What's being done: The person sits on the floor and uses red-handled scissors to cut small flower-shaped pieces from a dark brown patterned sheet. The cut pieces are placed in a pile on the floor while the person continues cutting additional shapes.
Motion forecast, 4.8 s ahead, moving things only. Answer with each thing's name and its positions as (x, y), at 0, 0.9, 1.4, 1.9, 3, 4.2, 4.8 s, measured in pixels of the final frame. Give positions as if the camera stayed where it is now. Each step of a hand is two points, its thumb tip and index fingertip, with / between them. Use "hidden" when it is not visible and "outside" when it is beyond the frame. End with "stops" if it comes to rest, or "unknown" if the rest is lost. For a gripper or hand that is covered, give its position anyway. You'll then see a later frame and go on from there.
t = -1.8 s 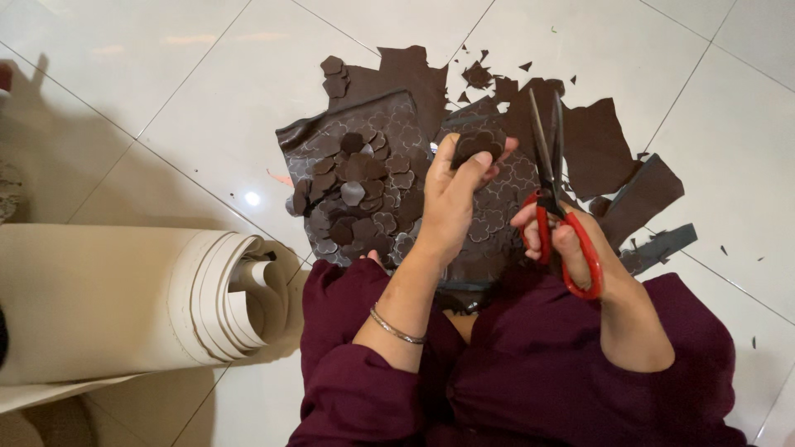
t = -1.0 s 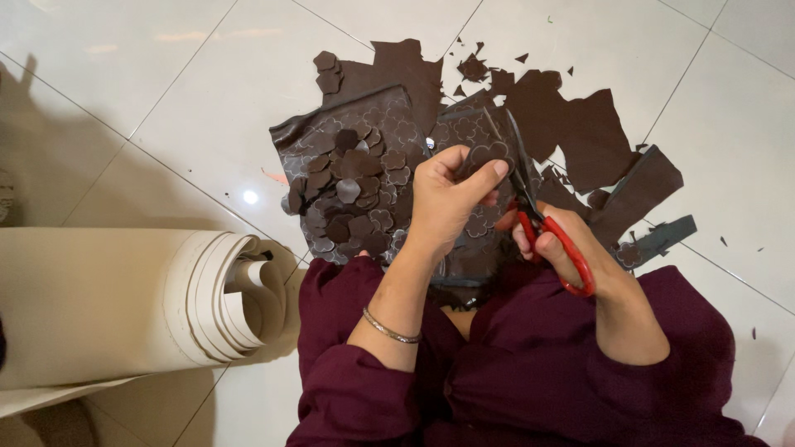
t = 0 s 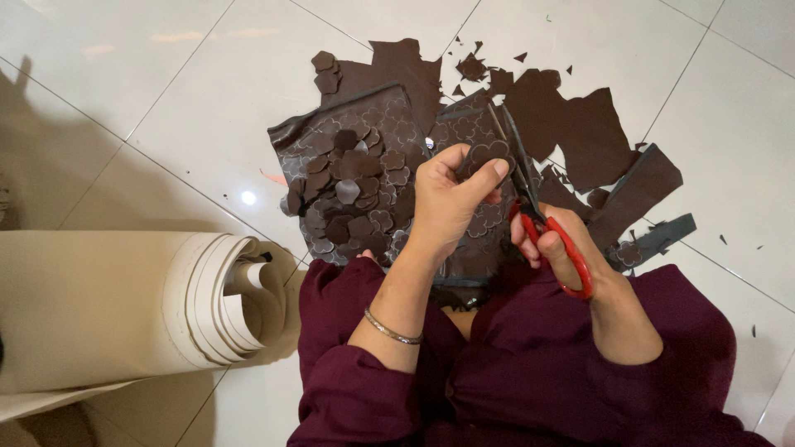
red-handled scissors: (532, 207) (557, 175) (570, 173) (549, 182) (515, 202) (528, 193) (519, 200)
brown flower-shaped cutout: (491, 159) (502, 166) (512, 192) (494, 175) (479, 153) (466, 147) (485, 153)
left hand: (501, 164)/(496, 169) (489, 161)/(502, 169) (503, 197)/(518, 186) (494, 169)/(492, 164) (492, 158)/(482, 138) (476, 153)/(482, 140) (496, 166)/(488, 144)
right hand: (558, 238)/(522, 242) (524, 203)/(526, 201) (535, 198)/(536, 194) (522, 204)/(517, 206) (527, 227)/(496, 227) (532, 219)/(505, 211) (531, 231)/(496, 218)

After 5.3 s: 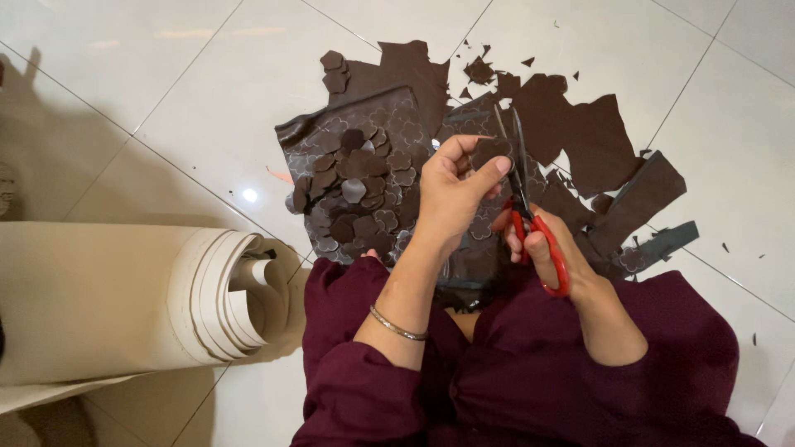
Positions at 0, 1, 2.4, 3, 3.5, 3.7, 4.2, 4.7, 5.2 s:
red-handled scissors: (522, 204) (519, 206) (551, 182) (563, 177) (581, 176) (570, 182) (555, 210) (559, 222) (558, 222)
brown flower-shaped cutout: (492, 155) (492, 158) (471, 156) (460, 130) (531, 188) (529, 196) (510, 188) (510, 194) (510, 195)
left hand: (505, 160)/(497, 145) (507, 164)/(500, 147) (473, 148)/(473, 143) (455, 138)/(452, 133) (518, 194)/(517, 182) (527, 187)/(527, 184) (517, 192)/(513, 182) (516, 200)/(507, 192) (517, 200)/(509, 195)
right hand: (541, 240)/(499, 230) (541, 241)/(500, 235) (560, 205)/(526, 218) (565, 190)/(531, 209) (544, 200)/(547, 197) (537, 209)/(543, 200) (564, 231)/(535, 237) (579, 254)/(553, 256) (572, 257)/(558, 259)

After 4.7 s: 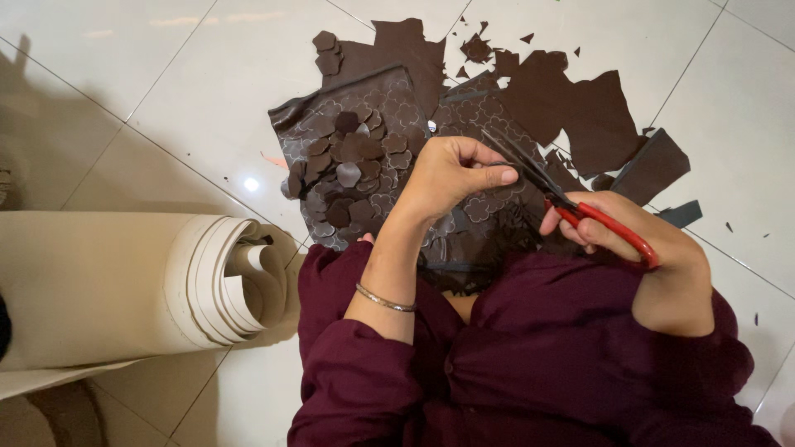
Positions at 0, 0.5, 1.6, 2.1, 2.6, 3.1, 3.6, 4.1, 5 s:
red-handled scissors: (558, 199) (557, 198) (556, 197) (554, 196) (555, 195) (562, 172) (562, 168) (564, 175) (581, 165)
left hand: (513, 176)/(504, 169) (514, 176)/(506, 172) (513, 171)/(506, 170) (513, 165)/(507, 167) (514, 167)/(506, 168) (506, 168)/(498, 168) (406, 155)/(392, 129) (501, 206)/(501, 193) (511, 193)/(514, 191)
right hand: (577, 230)/(552, 235) (571, 234)/(557, 237) (573, 237)/(547, 234) (574, 236)/(541, 228) (580, 232)/(551, 233) (578, 190)/(555, 213) (557, 189)/(556, 206) (555, 193)/(562, 210) (547, 198)/(553, 197)

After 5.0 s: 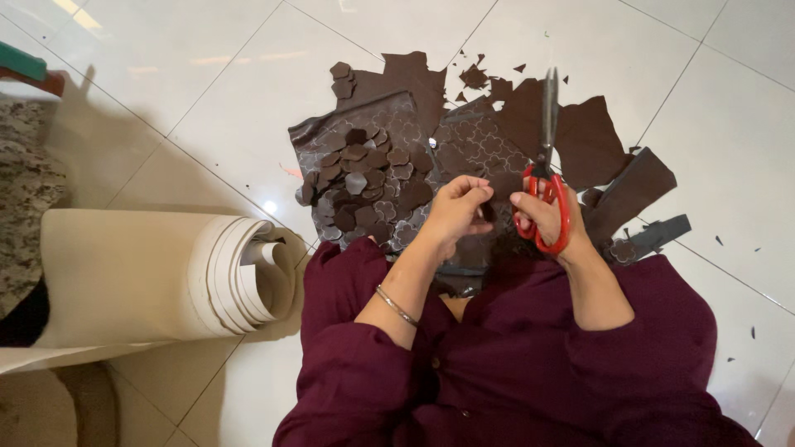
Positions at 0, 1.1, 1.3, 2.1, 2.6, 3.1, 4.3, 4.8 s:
red-handled scissors: (544, 166) (550, 156) (548, 156) (557, 152) (565, 150) (562, 149) (537, 168) (512, 160)
brown flower-shaped cutout: (493, 199) (468, 181) (475, 191) (472, 182) (461, 176) (448, 167) (460, 150) (456, 144)
left hand: (486, 191)/(490, 191) (467, 159)/(477, 150) (485, 160)/(492, 168) (482, 161)/(488, 143) (463, 173)/(471, 135) (440, 134)/(472, 103) (471, 143)/(468, 137) (465, 144)/(457, 131)
right hand: (516, 195)/(522, 195) (515, 175)/(518, 175) (515, 180)/(514, 173) (514, 182)/(519, 161) (520, 178)/(525, 158) (521, 179)/(521, 161) (492, 186)/(503, 168) (475, 188)/(483, 171)

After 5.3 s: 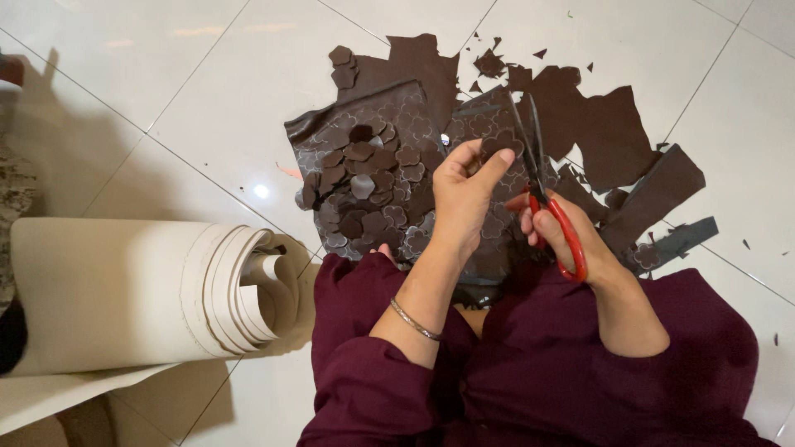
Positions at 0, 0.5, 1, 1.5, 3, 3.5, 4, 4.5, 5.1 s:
red-handled scissors: (539, 191) (535, 193) (532, 194) (531, 193) (750, 173) (733, 171) (736, 170) (736, 171) (653, 171)
brown strip with flower outlines: hidden hidden hidden hidden hidden (492, 181) (491, 171) (508, 166) (567, 162)
right hand: (536, 211)/(512, 207) (540, 211)/(509, 213) (550, 214)/(506, 217) (553, 208)/(515, 228) outside/(707, 187) (756, 166)/(697, 186) (731, 163)/(689, 177) (721, 165)/(689, 176) (615, 185)/(609, 189)

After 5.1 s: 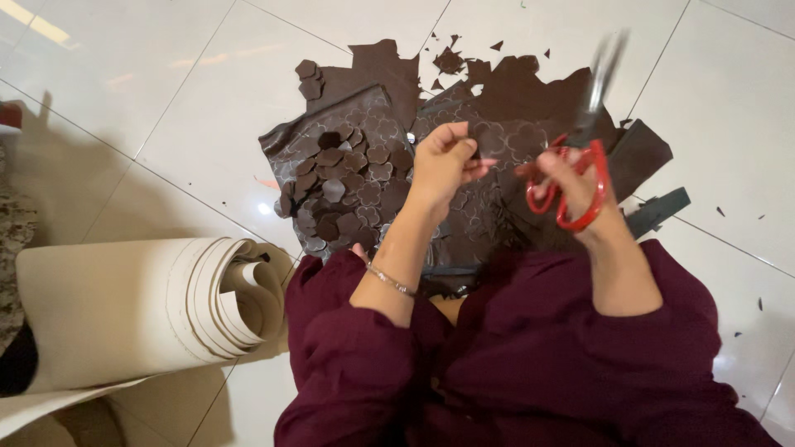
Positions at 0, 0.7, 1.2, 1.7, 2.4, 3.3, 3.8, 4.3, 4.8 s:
red-handled scissors: (580, 139) (548, 149) (470, 184) (471, 183) (473, 188) (466, 186) (467, 187) (475, 176) (495, 171)
brown strip with flower outlines: (503, 140) (447, 129) (442, 123) (443, 132) (440, 135) (432, 132) (429, 134) (414, 138) (444, 148)
left hand: (471, 140)/(476, 131) (446, 145)/(438, 138) (436, 139)/(426, 118) (444, 145)/(428, 119) (440, 147)/(420, 118) (433, 145)/(412, 115) (433, 146)/(413, 116) (425, 135)/(415, 121) (443, 147)/(433, 133)
right hand: (547, 157)/(544, 162) (517, 174)/(507, 174) (477, 216)/(453, 194) (486, 215)/(461, 208) (494, 216)/(477, 221) (479, 216)/(472, 223) (477, 217)/(474, 226) (481, 204)/(462, 204) (472, 199)/(470, 179)

